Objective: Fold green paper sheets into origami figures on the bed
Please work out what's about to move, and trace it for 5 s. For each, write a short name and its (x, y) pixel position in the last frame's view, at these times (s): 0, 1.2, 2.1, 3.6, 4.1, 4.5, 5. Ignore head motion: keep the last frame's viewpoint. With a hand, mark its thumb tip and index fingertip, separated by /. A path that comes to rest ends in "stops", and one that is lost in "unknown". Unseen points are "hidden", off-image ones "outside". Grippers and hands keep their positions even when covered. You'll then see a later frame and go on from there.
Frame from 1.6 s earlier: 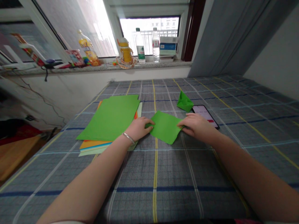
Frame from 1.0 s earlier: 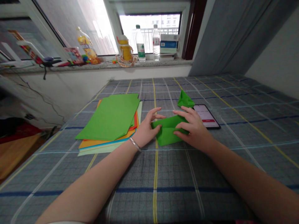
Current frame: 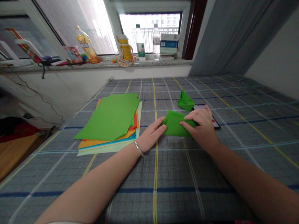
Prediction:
green paper square: (176, 124) (172, 130) (172, 126) (172, 132) stops
left hand: (167, 126)/(172, 120) (165, 124)/(170, 121) (156, 115)/(158, 112) (155, 122)/(157, 122) (155, 122)/(157, 123) (154, 124)/(156, 125) (159, 125)/(165, 123)
right hand: (180, 121)/(184, 122) (175, 125)/(177, 123) (180, 120)/(178, 117) (181, 123)/(180, 122) stops

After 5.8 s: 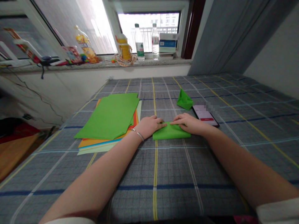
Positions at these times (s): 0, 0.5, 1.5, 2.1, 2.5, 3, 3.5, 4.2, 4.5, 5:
green paper square: (171, 131) (170, 133) (172, 131) (171, 132) (171, 132) (170, 132) (169, 131) (174, 122) (173, 119) (172, 121)
left hand: (159, 127)/(167, 125) (159, 127)/(166, 125) (172, 139)/(168, 125) (170, 143)/(167, 124) (163, 145)/(164, 124) (156, 145)/(159, 123) (151, 145)/(153, 116) (158, 130)/(157, 122) (158, 129)/(153, 129) (157, 127)/(152, 127)
right hand: (179, 125)/(171, 126) (170, 131)/(169, 124) (170, 140)/(168, 125) (174, 143)/(169, 124) (180, 142)/(173, 123) (186, 143)/(178, 123) (186, 143)/(178, 122) (183, 120)/(186, 102) (179, 124)/(186, 102) (181, 127)/(187, 107)

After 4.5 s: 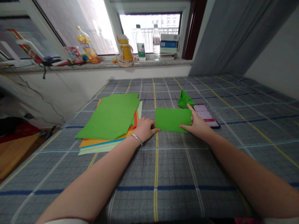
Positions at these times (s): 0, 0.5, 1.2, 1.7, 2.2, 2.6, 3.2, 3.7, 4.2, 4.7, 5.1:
left hand: (159, 130)/(153, 130) (158, 128)/(153, 127) (165, 132)/(169, 126) (168, 130)/(167, 130) (171, 130)/(169, 130) (168, 129)/(166, 129) (160, 124)/(159, 124) (168, 130)/(167, 130) (163, 129)/(163, 129) (162, 127)/(163, 126) (162, 128)/(162, 129)
right hand: (180, 125)/(187, 103) (182, 128)/(188, 108) (175, 134)/(172, 130) (173, 128)/(174, 130) (172, 129)/(173, 130) (176, 129)/(177, 131) (184, 125)/(184, 122) (171, 131)/(169, 128) (173, 132)/(168, 128) (175, 131)/(170, 126) (173, 132)/(167, 128)

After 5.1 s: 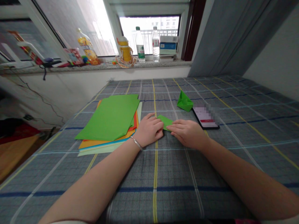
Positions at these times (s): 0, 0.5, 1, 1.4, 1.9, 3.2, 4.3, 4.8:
green paper square: (167, 123) (167, 123) (166, 123) (166, 121) (166, 120) (171, 126) (172, 129) (171, 128)
left hand: (161, 128)/(161, 130) (154, 127)/(154, 127) (151, 126)/(151, 127) (154, 118)/(152, 117) (155, 116)/(153, 117) (171, 128)/(171, 130) (171, 128)/(171, 131) (170, 130)/(169, 132)
right hand: (172, 133)/(166, 129) (178, 130)/(173, 127) (181, 129)/(175, 126) (180, 127)/(174, 123) (182, 122)/(176, 119) (176, 130)/(174, 131) stops

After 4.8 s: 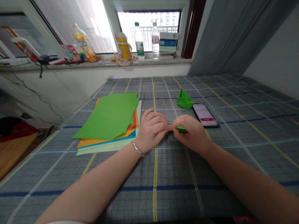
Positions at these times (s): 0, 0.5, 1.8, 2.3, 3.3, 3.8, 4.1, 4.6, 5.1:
green paper square: (172, 127) (168, 118) (172, 115) (176, 129) (176, 127) (168, 121) (165, 118) (170, 118) (169, 119)
left hand: (170, 128)/(170, 131) (154, 112)/(152, 115) (159, 120)/(160, 118) (164, 137)/(168, 136) (163, 133)/(165, 133) (155, 121)/(155, 117) (153, 119)/(154, 113) (157, 121)/(157, 115) (159, 124)/(160, 118)
right hand: (176, 129)/(174, 131) (187, 120)/(185, 120) (183, 117)/(185, 115) (187, 116)/(184, 113) (189, 112)/(187, 112) (184, 128)/(176, 126) (186, 135)/(171, 125) (182, 138)/(166, 129) (176, 138)/(169, 137)

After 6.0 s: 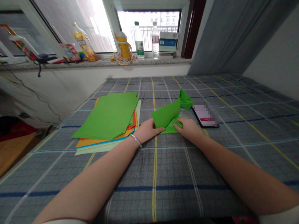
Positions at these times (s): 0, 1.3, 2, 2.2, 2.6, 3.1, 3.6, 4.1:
left hand: (164, 129)/(161, 124) (157, 122)/(148, 104) (163, 131)/(169, 127) (163, 131)/(169, 128) (168, 129)/(169, 128) (167, 131)/(168, 125) (163, 133)/(166, 123) (166, 130)/(168, 128)
right hand: (174, 124)/(176, 125) (174, 125)/(173, 124) (174, 126)/(175, 123) (174, 126)/(175, 123) (173, 126)/(174, 124) (173, 126)/(175, 124) (170, 129)/(175, 125) (170, 129)/(174, 124)

